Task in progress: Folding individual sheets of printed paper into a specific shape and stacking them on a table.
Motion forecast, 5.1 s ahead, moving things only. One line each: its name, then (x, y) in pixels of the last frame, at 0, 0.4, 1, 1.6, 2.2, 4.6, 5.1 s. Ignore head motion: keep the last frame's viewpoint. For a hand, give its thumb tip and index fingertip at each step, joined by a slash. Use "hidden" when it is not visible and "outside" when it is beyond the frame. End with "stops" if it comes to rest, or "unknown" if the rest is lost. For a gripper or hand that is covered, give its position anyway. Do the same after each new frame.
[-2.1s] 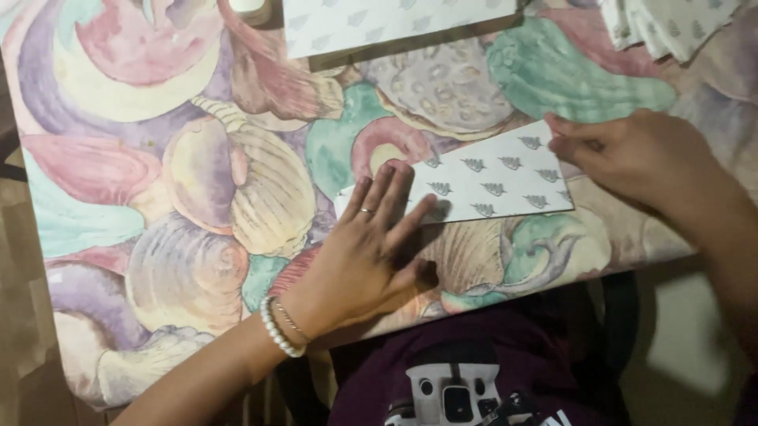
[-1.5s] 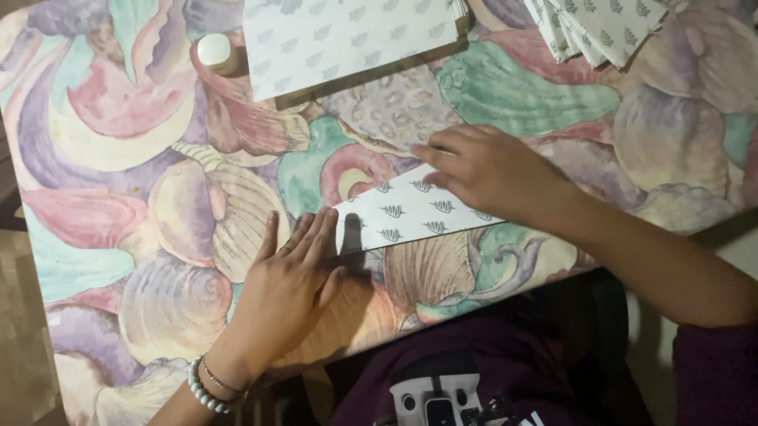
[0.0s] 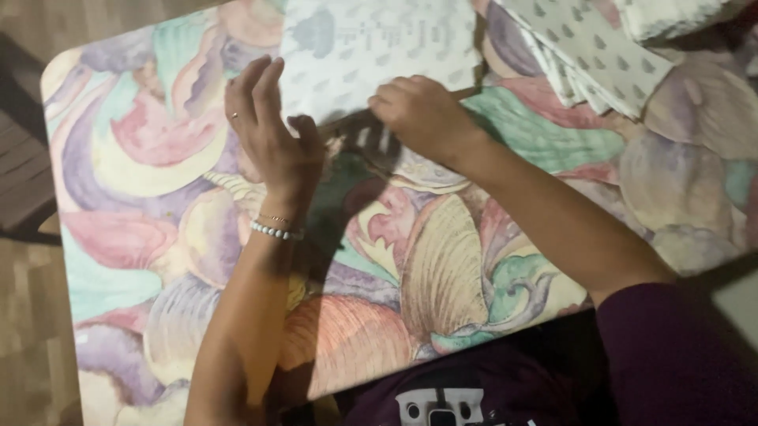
white leaf-print paper sheets: (379, 50) (366, 47) (361, 48) (359, 47) (348, 47) (400, 148) (399, 152)
left hand: (289, 105)/(282, 63) (349, 107)/(333, 102) (334, 119)/(343, 126) (344, 91)/(332, 73) (355, 111)/(352, 96) (320, 174)/(318, 145) (306, 169)/(299, 142)
right hand: (389, 109)/(379, 109) (377, 84)/(378, 83) (392, 77)/(381, 71) (376, 95)/(372, 90) (393, 78)/(387, 58) unknown

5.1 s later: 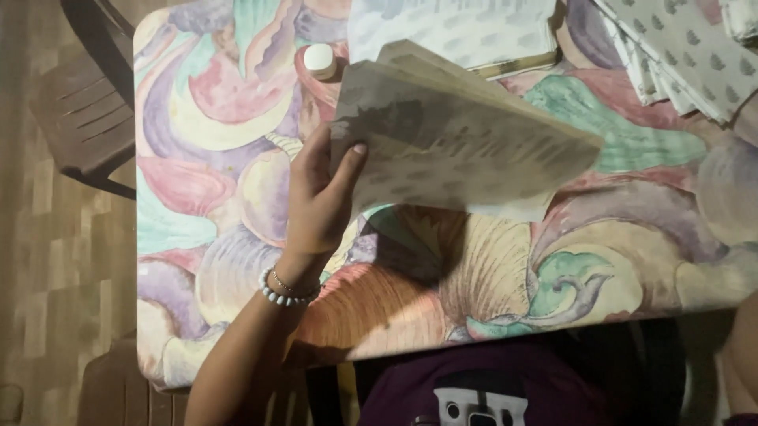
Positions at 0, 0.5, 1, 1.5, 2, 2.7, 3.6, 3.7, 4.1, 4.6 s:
white leaf-print paper sheets: (459, 136) (436, 111) (427, 83) (429, 109) (425, 113) (429, 109) (417, 102) (410, 99) (401, 108) (404, 110)
left hand: (367, 143)/(364, 116) (334, 137)/(337, 128) (315, 122)/(317, 118) (317, 135)/(327, 129) (316, 138)/(327, 126) (321, 138)/(327, 121) (323, 139)/(324, 122) (321, 139)/(320, 120) stops

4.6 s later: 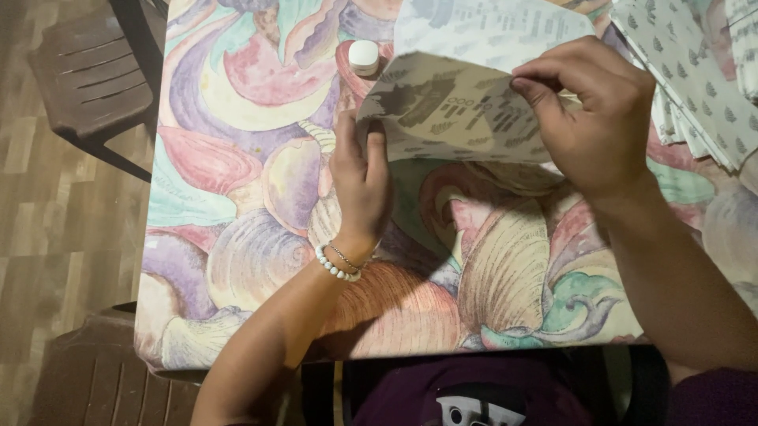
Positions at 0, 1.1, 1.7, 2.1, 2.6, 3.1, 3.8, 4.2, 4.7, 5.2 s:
white leaf-print paper sheets: (468, 112) (480, 234) (476, 226) (474, 226) (472, 226) (471, 228) (472, 233) (471, 232) (475, 233) (487, 233)
left hand: (375, 131)/(378, 117) (414, 165)/(414, 168) (404, 160)/(408, 168) (400, 156)/(407, 165) (399, 158)/(406, 171) (409, 156)/(418, 159) (408, 178)/(423, 173) (413, 174)/(405, 181) (404, 193)/(442, 152) (423, 195)/(436, 174)
right hand: (508, 75)/(518, 73) (480, 167)/(479, 163) (479, 167)/(480, 165) (479, 167)/(479, 164) (480, 168)/(478, 164) (480, 170)/(474, 164) (509, 178)/(454, 166) (514, 176)/(441, 163) (475, 185)/(465, 180) (570, 177)/(531, 173)

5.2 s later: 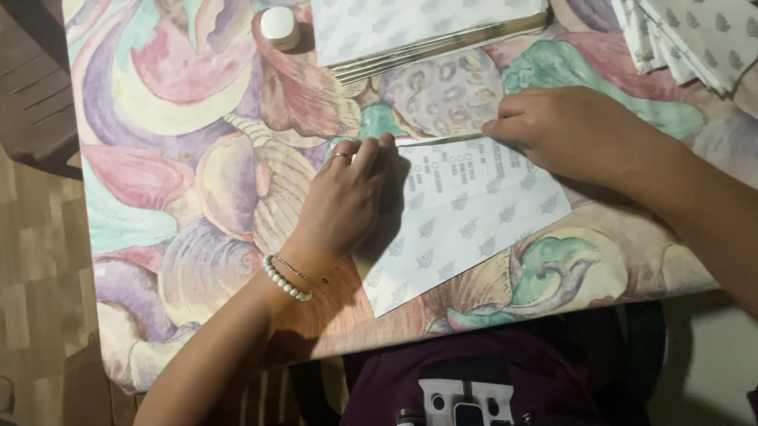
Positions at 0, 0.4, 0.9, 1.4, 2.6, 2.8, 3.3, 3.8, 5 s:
white leaf-print paper sheets: (448, 207) (447, 209) (449, 208) (452, 213) (458, 213) (457, 209) (465, 210) (531, 50) (489, 181)
left hand: (371, 176)/(384, 150) (374, 177)/(386, 169) (389, 177)/(413, 133) (399, 179)/(429, 135) (417, 176)/(450, 136) (420, 171)/(433, 156) (485, 156)/(490, 119) (437, 66)/(438, 44) (365, 167)/(383, 151)
right hand: (533, 130)/(491, 132) (530, 146)/(448, 134) (536, 143)/(450, 133) (560, 147)/(493, 137) (534, 155)/(477, 138) (585, 144)/(545, 135) (628, 128)/(614, 87) (623, 93)/outside (494, 123)/(444, 128)

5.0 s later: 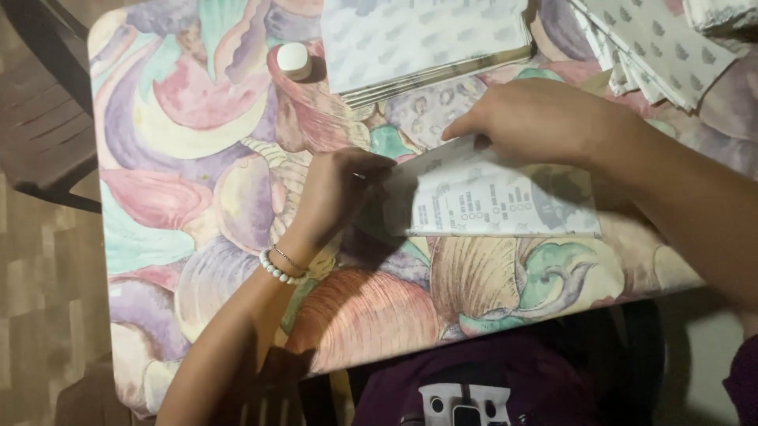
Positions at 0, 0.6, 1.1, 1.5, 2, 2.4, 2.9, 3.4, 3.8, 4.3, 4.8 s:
white leaf-print paper sheets: (491, 192) (493, 186) (505, 193) (507, 192) (500, 195) (493, 196) stops
left hand: (374, 183)/(392, 167) (379, 192)/(388, 181) (400, 246)/(416, 238) (400, 245)/(417, 238) (394, 243)/(413, 232) (389, 243)/(414, 237) (398, 239)/(404, 228) (400, 242)/(407, 228) (401, 255)/(408, 249) (402, 263)/(417, 258) (398, 247)/(414, 241)
right hand: (494, 139)/(448, 145) (434, 301)/(435, 256) (433, 304)/(437, 257) (457, 248)/(447, 227) (483, 243)/(442, 208) (523, 246)/(485, 232) (474, 244)/(452, 212) (490, 236)/(471, 224) (469, 250)/(466, 231) (485, 246)/(474, 237) (493, 244)/(476, 236)

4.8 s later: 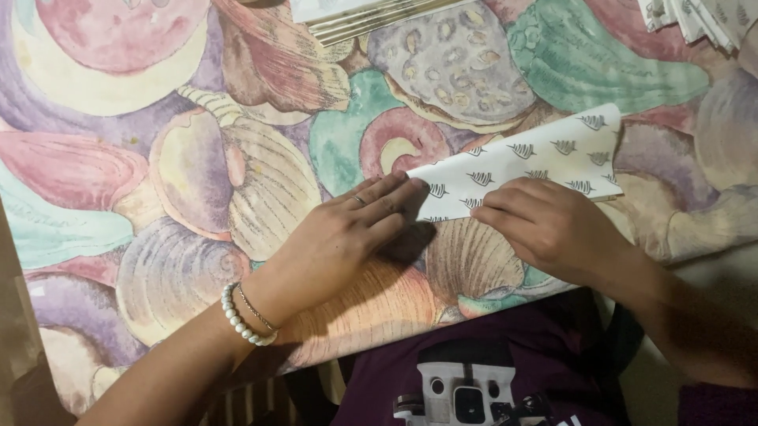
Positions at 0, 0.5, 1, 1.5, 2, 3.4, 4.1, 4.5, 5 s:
left hand: (388, 230)/(405, 221) (375, 234)/(402, 225) (406, 270)/(414, 214) (404, 261)/(418, 210) (387, 246)/(414, 208) (395, 244)/(413, 236) (376, 233)/(412, 216) (381, 237)/(416, 209) (406, 260)/(427, 219)
right hand: (495, 219)/(477, 211) (526, 213)/(502, 207) (552, 209)/(527, 203) (548, 215)/(527, 205) (456, 221)/(442, 154) (565, 215)/(549, 203) (562, 214)/(552, 207) (509, 226)/(486, 162) (586, 135)/(574, 123)

